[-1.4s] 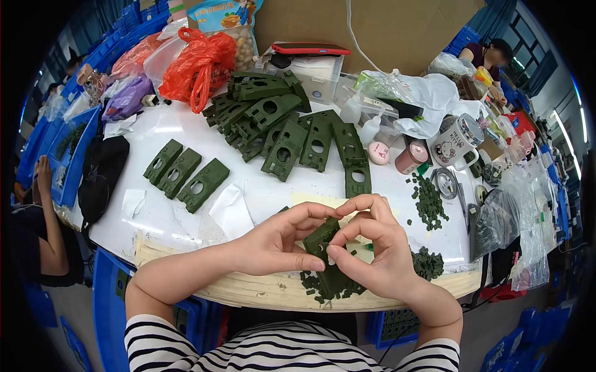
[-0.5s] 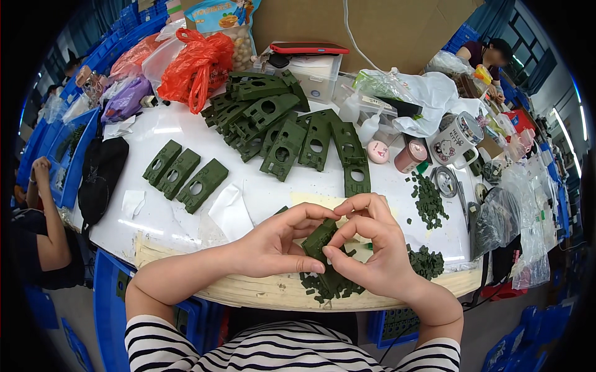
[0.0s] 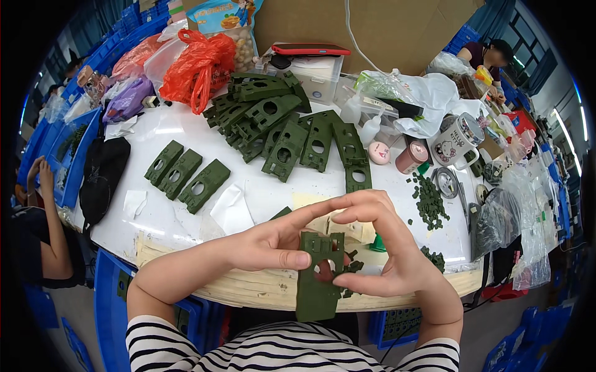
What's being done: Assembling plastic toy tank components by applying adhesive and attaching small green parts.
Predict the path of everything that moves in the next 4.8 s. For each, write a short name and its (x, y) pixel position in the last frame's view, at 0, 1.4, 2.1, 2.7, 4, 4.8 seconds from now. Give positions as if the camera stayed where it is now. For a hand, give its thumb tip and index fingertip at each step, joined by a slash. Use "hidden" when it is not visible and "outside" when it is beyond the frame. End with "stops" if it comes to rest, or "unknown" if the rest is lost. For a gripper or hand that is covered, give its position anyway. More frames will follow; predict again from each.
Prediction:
green toy tank hull: (319, 276) (294, 215) (296, 210) (292, 203) (301, 219) (300, 216)
small green plastic part: hidden hidden (404, 236) (350, 223) (334, 238) (334, 237)
left hand: (312, 262)/(339, 208) (310, 245)/(316, 193) (310, 238)/(321, 190) (311, 231)/(319, 185) (314, 247)/(328, 200) (315, 246)/(325, 193)
right hand: (337, 273)/(337, 225) (410, 247)/(415, 243) (409, 236)/(415, 233) (354, 226)/(356, 222) (342, 246)/(345, 240) (342, 248)/(347, 233)

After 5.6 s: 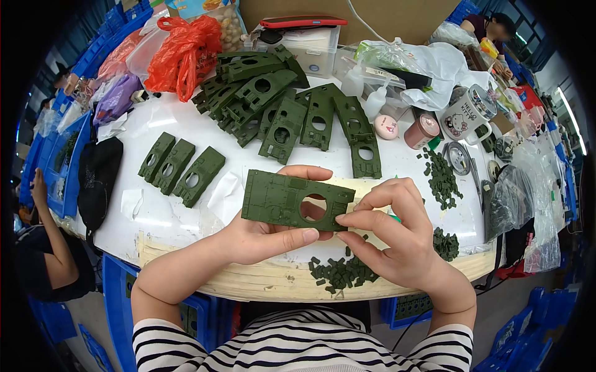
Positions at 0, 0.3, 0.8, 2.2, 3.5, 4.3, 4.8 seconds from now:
green toy tank hull: (297, 200) (294, 199) (292, 205) (239, 161) (219, 188) stops
green toy tank hull: (264, 253) (264, 253) (264, 253) (264, 253) (264, 253) (264, 253) (275, 223)
left hand: (317, 233)/(326, 172) (314, 232)/(325, 170) (306, 241)/(324, 173) (240, 188)/(229, 141) unknown
right hand: (349, 235)/(348, 219) (347, 237)/(343, 222) (339, 249)/(351, 198) (336, 235)/(342, 212) (357, 215)/(366, 208) (358, 210)/(365, 206) (432, 149)/(437, 146)

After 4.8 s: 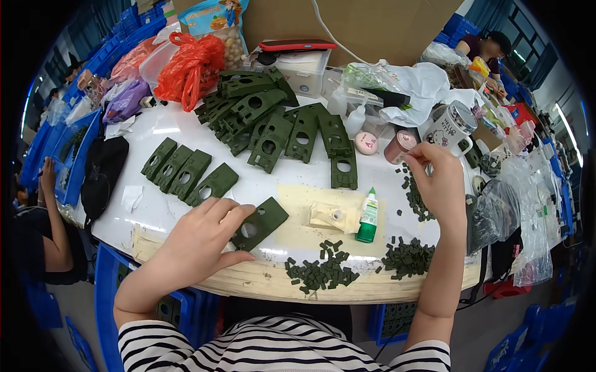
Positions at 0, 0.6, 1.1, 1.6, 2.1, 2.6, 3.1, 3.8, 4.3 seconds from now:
green toy tank hull: (258, 223) (252, 212) (309, 184) (314, 201) (316, 210) (319, 220) (320, 221) (318, 213) (296, 158)
small green plastic part: hidden hidden hidden (356, 188) (346, 198) (335, 201) hidden hidden hidden
left hand: (251, 256)/(251, 209) (237, 239)/(238, 189) (291, 215)/(297, 163) (295, 223)/(299, 178) (298, 232)/(301, 189) (302, 240)/(306, 202) (303, 240)/(307, 205) (300, 238)/(299, 192) (279, 187)/(260, 132)
right hand: (408, 162)/(413, 159) (409, 188)/(411, 184) (392, 167)/(389, 158) (360, 193)/(359, 183) (348, 205)/(349, 198) (339, 208)/(343, 204) (339, 208)/(346, 204) (353, 196)/(360, 192) (314, 264)/(308, 255)

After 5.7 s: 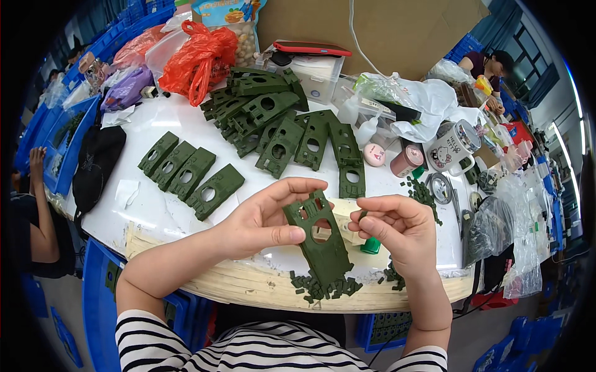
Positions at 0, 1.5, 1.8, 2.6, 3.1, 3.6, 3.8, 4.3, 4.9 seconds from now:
green toy tank hull: (319, 239) (322, 251) (321, 251) (320, 252) (322, 248) (320, 236) (320, 236) (294, 262) (301, 211)
small green plastic part: (362, 215) (325, 244) hidden hidden hidden hidden hidden hidden hidden
left hand: (306, 235)/(319, 181) (315, 263)/(337, 215) (314, 268)/(336, 214) (316, 272)/(338, 217) (315, 263)/(337, 210) (314, 262)/(331, 204) (314, 263)/(331, 204) (306, 235)/(338, 209) (313, 253)/(324, 185)
right hand: (363, 222)/(358, 206) (330, 253)/(333, 247) (329, 253)/(334, 247) (328, 254)/(335, 249) (335, 249)/(334, 240) (328, 257)/(331, 240) (327, 258)/(330, 242) (338, 267)/(344, 214) (333, 248)/(349, 200)

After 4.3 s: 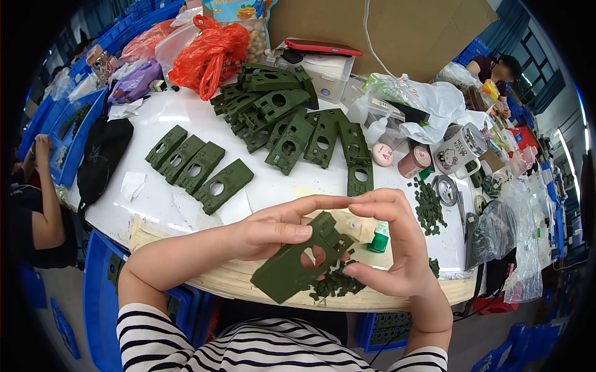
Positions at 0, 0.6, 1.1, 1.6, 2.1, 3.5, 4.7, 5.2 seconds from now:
green toy tank hull: (302, 258) (310, 207) (304, 207) (301, 204) (299, 183) (302, 195) (302, 194) (298, 189)
small green plastic part: hidden hidden hidden hidden (371, 199) (335, 221) (333, 219) hidden
left hand: (315, 231)/(346, 206) (322, 249)/(333, 182) (321, 237)/(329, 183) (317, 234)/(328, 184) (312, 212)/(318, 161) (315, 221)/(321, 173) (316, 222)/(322, 171) (312, 215)/(318, 167)
right hand: (345, 264)/(354, 211) (340, 245)/(359, 198) (407, 253)/(413, 253) (400, 253)/(402, 249) (382, 202)/(377, 192) (339, 228)/(342, 220) (338, 228)/(344, 220) (345, 225)/(343, 214)

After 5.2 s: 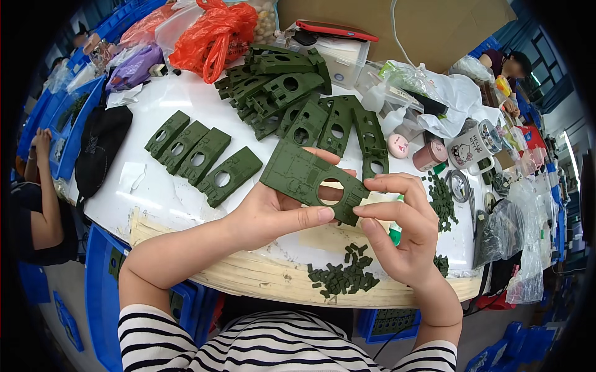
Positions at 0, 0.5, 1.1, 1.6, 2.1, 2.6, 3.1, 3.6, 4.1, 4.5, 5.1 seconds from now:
green toy tank hull: (229, 176) (229, 176) (229, 176) (229, 176) (229, 176) (229, 176) (229, 176) (229, 176) (229, 176) (211, 172) (164, 196)
green toy tank hull: (314, 182) (311, 182) (317, 189) (339, 260) (342, 221) (264, 195) (259, 174) (241, 165) (231, 182) stops
green toy tank hull: (204, 156) (204, 156) (204, 156) (204, 156) (204, 156) (204, 156) (204, 156) (204, 156) (204, 156) (197, 148) (159, 153)
green toy tank hull: (183, 147) (183, 147) (183, 147) (183, 147) (183, 147) (183, 147) (183, 147) (183, 147) (183, 147) (184, 132) (147, 135)
left hand: (330, 212)/(335, 158) (328, 214)/(333, 153) (327, 223)/(339, 161) (328, 271)/(355, 264) (336, 251)/(350, 187) (266, 212)/(260, 172) (260, 191)/(248, 164) (242, 186)/(231, 161) (181, 135)/(168, 137) (213, 160)/(185, 148) (168, 161)/(150, 156)
right hand: (363, 223)/(362, 212) (356, 225)/(349, 214) (378, 218)/(383, 208) (370, 226)/(362, 204) (374, 200)/(367, 197) (340, 241)/(348, 237) (264, 294)/(248, 243) (276, 320)/(271, 274) (276, 331)/(267, 297) (283, 324)/(276, 295) (285, 304)/(284, 284)

